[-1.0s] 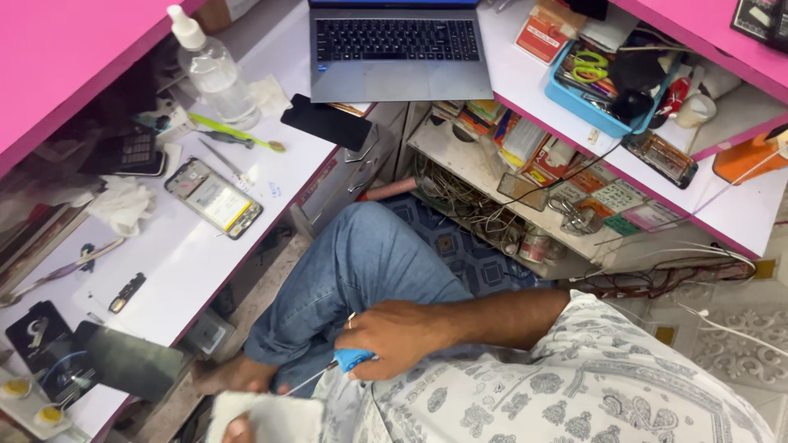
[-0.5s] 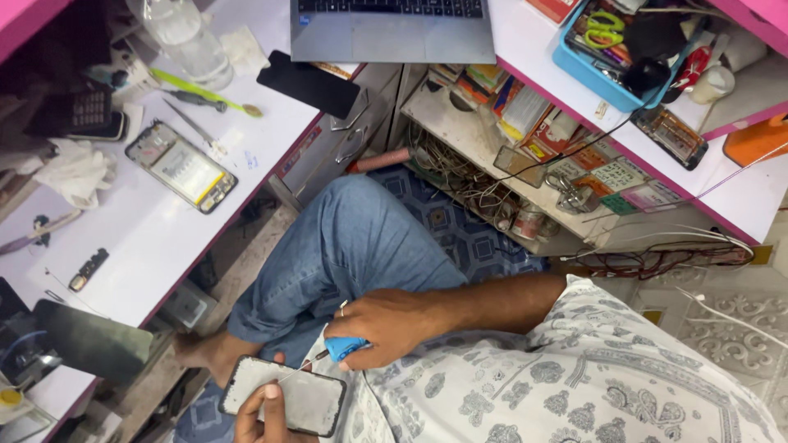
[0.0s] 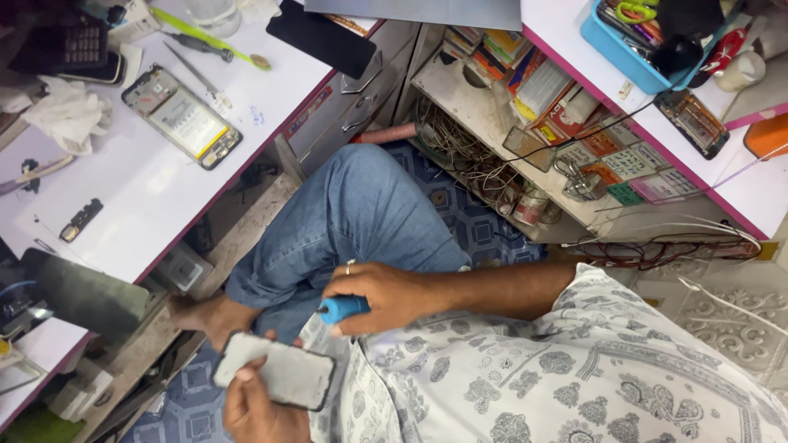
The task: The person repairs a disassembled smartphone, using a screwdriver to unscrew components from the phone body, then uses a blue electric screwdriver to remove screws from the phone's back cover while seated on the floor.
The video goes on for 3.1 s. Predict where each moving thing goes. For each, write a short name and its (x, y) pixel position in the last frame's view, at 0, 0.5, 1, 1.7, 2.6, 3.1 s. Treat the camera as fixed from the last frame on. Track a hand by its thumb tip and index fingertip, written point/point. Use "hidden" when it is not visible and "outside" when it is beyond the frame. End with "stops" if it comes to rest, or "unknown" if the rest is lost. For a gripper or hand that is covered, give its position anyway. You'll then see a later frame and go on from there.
blue electric screwdriver: (342, 309) (318, 325) (367, 269) (358, 268) (355, 276) (352, 276)
black-rimmed white phone panel: (275, 370) (322, 357) (275, 398) (298, 371) (305, 335) (307, 334)
left hand: (249, 368)/(268, 359) (306, 344)/(298, 325) (241, 406)/(189, 389) (265, 380)/(233, 349) (280, 333)/(263, 313) (279, 327)/(275, 307)
right hand: (339, 339)/(327, 305) (301, 343)/(292, 317) (345, 255)/(331, 258) (333, 259)/(318, 256) (330, 271)/(315, 265) (328, 271)/(313, 264)

